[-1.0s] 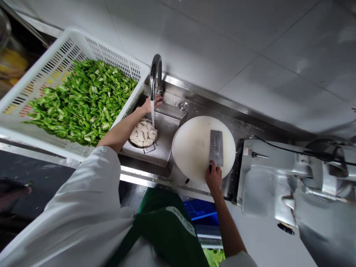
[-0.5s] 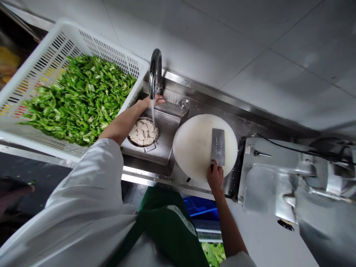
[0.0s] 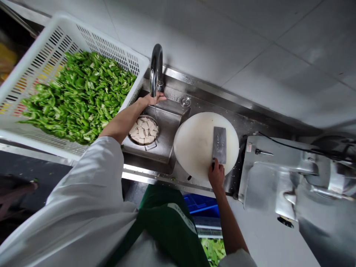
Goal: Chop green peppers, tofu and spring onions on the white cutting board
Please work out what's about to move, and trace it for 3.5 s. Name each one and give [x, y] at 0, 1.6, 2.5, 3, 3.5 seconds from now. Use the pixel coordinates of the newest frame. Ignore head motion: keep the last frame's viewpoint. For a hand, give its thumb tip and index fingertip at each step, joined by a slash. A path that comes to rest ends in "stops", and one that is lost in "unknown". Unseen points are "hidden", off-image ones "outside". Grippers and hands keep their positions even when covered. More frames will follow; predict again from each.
steel cleaver: [219, 147] [219, 147] [224, 149] [223, 153] [223, 153]
left hand: [166, 99]/[163, 100] [162, 99]/[162, 98] [151, 150]/[149, 148] unknown
right hand: [212, 166]/[215, 159] [212, 166]/[215, 159] [222, 171]/[227, 163] [218, 173]/[222, 167] [218, 173]/[222, 167]

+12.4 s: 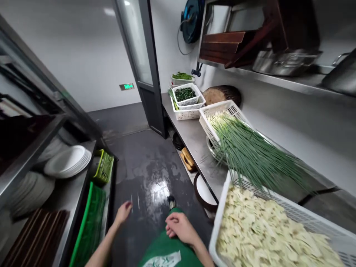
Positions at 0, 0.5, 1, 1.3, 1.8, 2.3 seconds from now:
white basket of dark green chilies: [185, 94] [185, 94] [184, 91] [182, 88] [174, 92] [163, 110]
white basket of light green peppers: [190, 105] [190, 105] [189, 104] [184, 103] [172, 109] [155, 128]

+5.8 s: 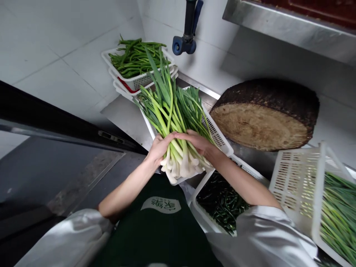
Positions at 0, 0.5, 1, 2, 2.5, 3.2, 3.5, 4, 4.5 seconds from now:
bunch of thick spring onions: [171, 122] [164, 138] [181, 125] [184, 155] outside hidden hidden hidden hidden
right hand: [173, 135]/[171, 137] [162, 163]/[158, 149] [182, 151]/[178, 139] [166, 194]/[174, 172] outside outside unknown

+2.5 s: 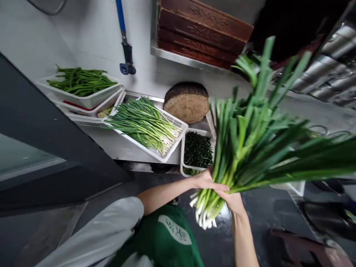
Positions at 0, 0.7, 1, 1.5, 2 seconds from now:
bunch of thick spring onions: [239, 152] outside outside outside outside
left hand: [230, 192]/[231, 180] outside outside outside outside
right hand: [215, 187]/[216, 175] [350, 259]/[351, 252] outside outside outside

